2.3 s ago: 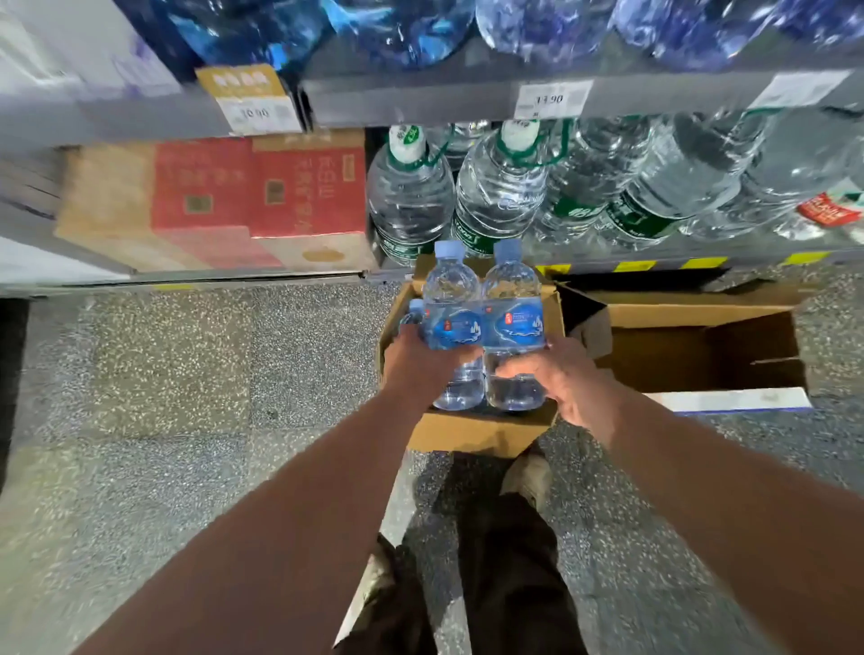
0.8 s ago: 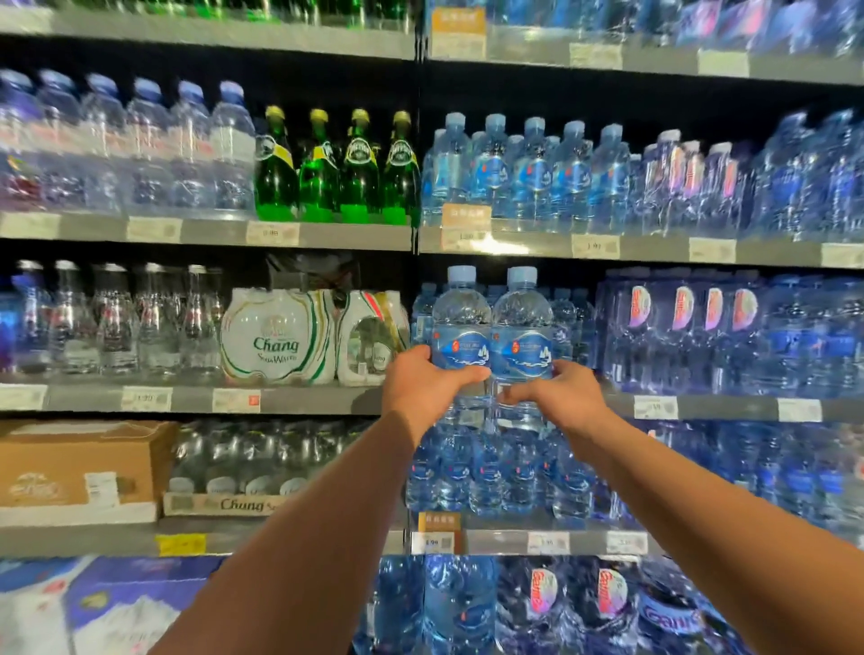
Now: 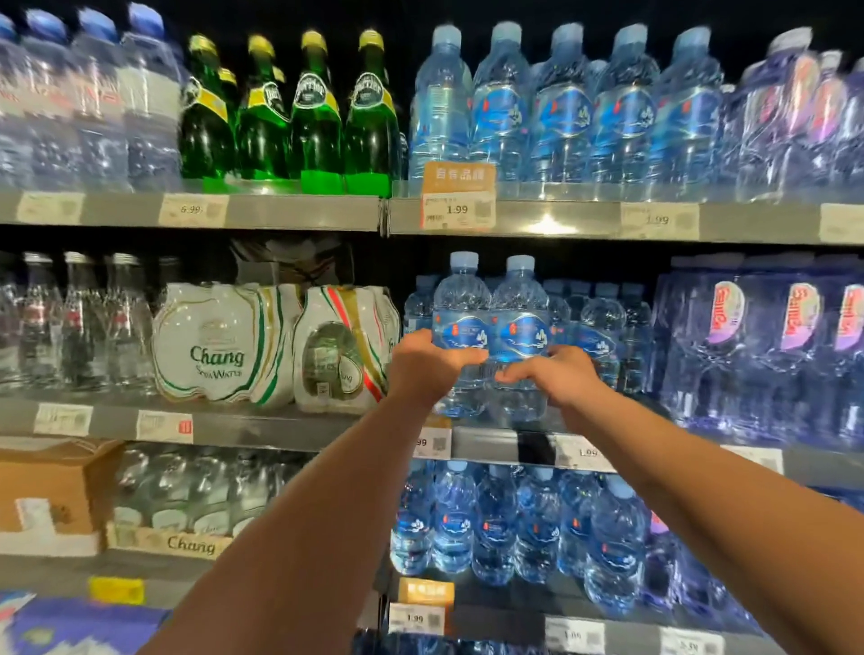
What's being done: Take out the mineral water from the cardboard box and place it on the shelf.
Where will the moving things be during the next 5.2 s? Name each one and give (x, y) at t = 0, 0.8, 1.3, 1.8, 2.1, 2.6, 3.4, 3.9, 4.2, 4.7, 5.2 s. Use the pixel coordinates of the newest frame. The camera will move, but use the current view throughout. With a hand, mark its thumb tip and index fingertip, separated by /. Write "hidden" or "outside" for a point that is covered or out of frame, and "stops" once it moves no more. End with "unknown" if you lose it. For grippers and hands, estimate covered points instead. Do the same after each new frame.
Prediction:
small blue-label water bottle: (462, 334) (454, 345) (437, 344) (421, 342) (422, 344) (422, 344) (422, 344) (422, 344) hidden hidden hidden
small blue-label water bottle: (520, 336) (502, 348) (486, 347) (468, 346) (469, 346) (469, 346) (469, 346) (469, 346) hidden hidden hidden
left hand: (487, 351)/(461, 353) (471, 363)/(449, 356) (449, 360)/(417, 350) (424, 360)/(406, 354) (421, 367)/(410, 363) (435, 398)/(415, 393) outside/(404, 646) outside outside outside outside
right hand: (493, 376)/(538, 352) (476, 386)/(515, 363) (473, 385)/(487, 368) (447, 380)/(484, 361) (460, 386)/(478, 386) (480, 406)/(490, 399) outside outside outside outside outside

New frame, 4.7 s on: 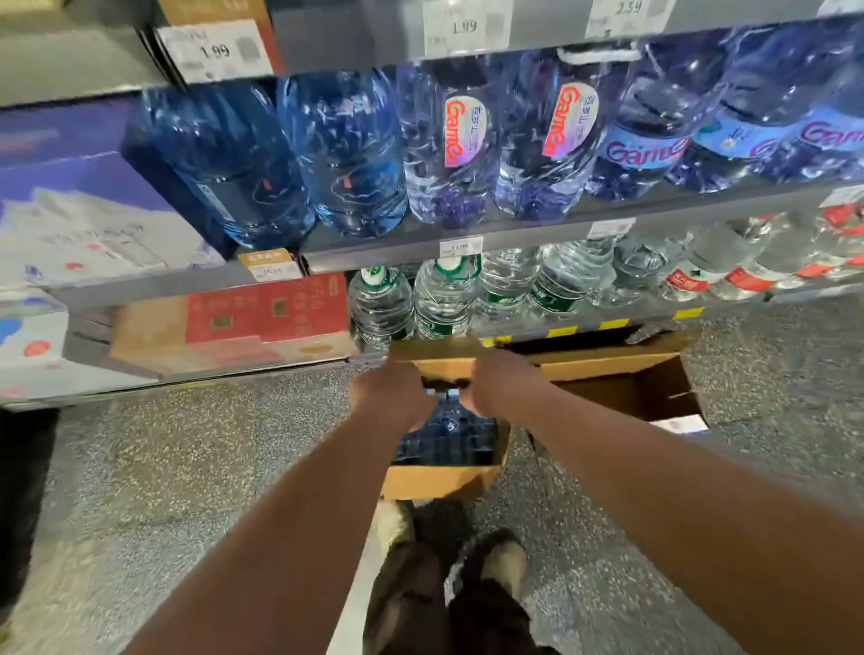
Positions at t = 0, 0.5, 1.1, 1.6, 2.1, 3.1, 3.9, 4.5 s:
small blue-label water bottle: hidden (385, 392) (399, 405) (409, 411) (410, 414) (409, 410) (410, 410) (402, 389)
small blue-label water bottle: hidden hidden (428, 407) (446, 413) (445, 414) (445, 412) (446, 407) (439, 384)
left hand: (423, 390)/(408, 383) (397, 428)/(395, 421) (390, 412)/(385, 424) (399, 422)/(399, 423) (426, 421)/(389, 421) (419, 416)/(392, 416) (423, 413)/(402, 421) (418, 401)/(413, 398)
right hand: (469, 389)/(486, 390) (437, 426)/(439, 432) (410, 419)/(424, 413) (440, 426)/(457, 420) (429, 433)/(456, 419) (434, 426)/(454, 423) (431, 433)/(454, 423) (426, 428)/(430, 407)

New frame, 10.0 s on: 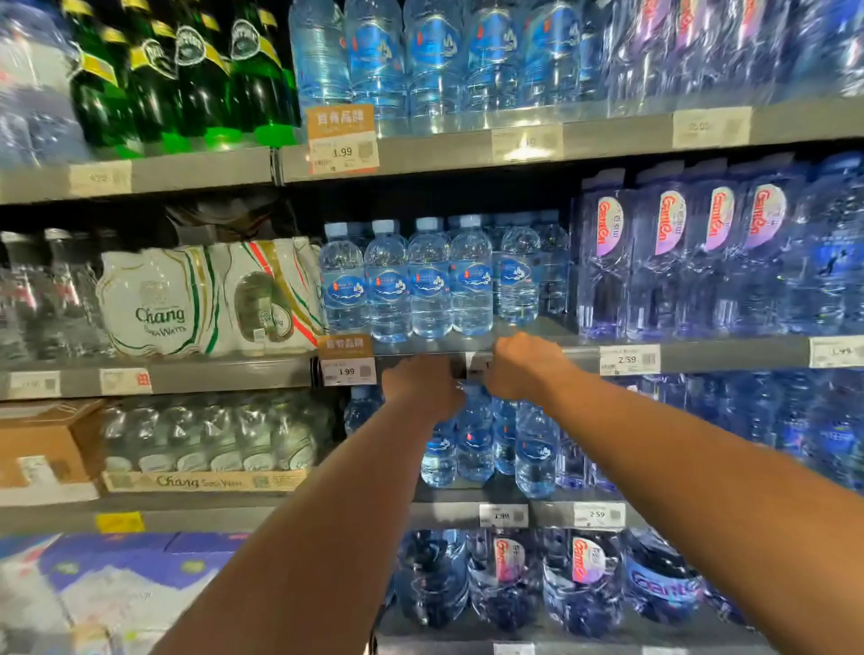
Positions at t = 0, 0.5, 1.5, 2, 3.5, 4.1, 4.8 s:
left hand: (450, 385)/(438, 373) (384, 553)/(383, 528) outside outside outside outside outside
right hand: (496, 370)/(498, 369) (453, 556)/(470, 531) outside outside outside outside outside

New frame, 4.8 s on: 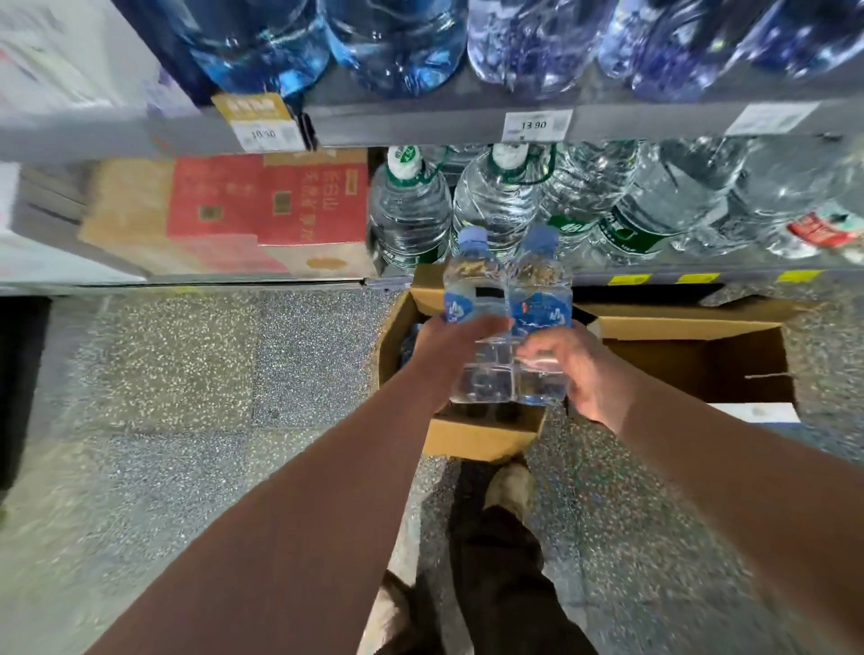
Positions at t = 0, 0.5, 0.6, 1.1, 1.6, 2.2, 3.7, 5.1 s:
small blue-label water bottle: (477, 315) (362, 308) (317, 287) hidden hidden hidden hidden hidden
small blue-label water bottle: (540, 315) (484, 322) (462, 310) hidden hidden hidden hidden hidden
left hand: (510, 325)/(488, 317) (420, 356)/(387, 307) (377, 353)/(330, 273) unknown
right hand: (516, 359)/(515, 349) (440, 386)/(457, 348) (411, 392)/(436, 344) unknown

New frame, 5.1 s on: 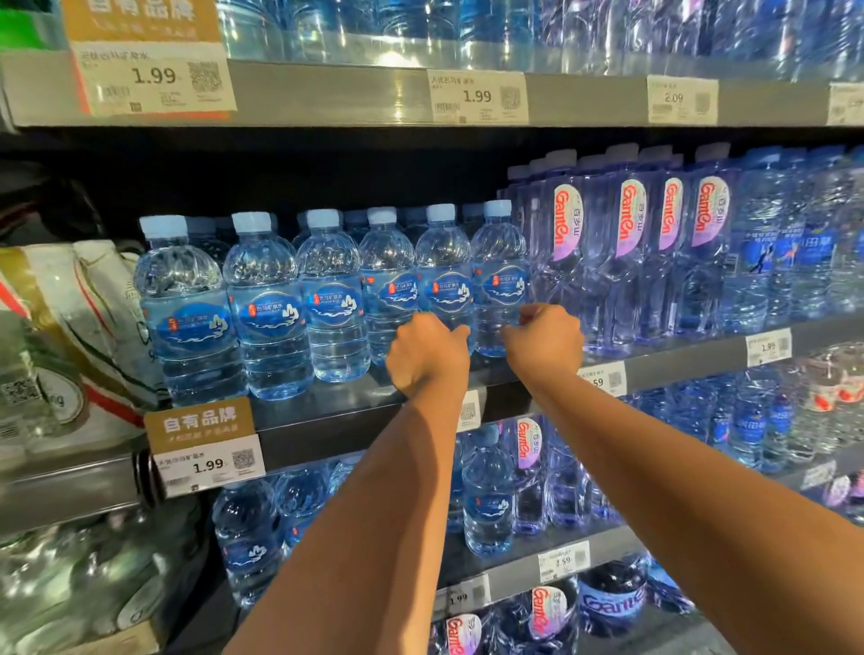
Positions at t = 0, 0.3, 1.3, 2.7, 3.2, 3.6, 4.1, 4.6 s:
left hand: (463, 321)/(444, 336) (457, 338)/(447, 352) outside outside outside outside outside outside
right hand: (513, 329)/(518, 313) (505, 349)/(508, 349) outside outside outside outside outside outside

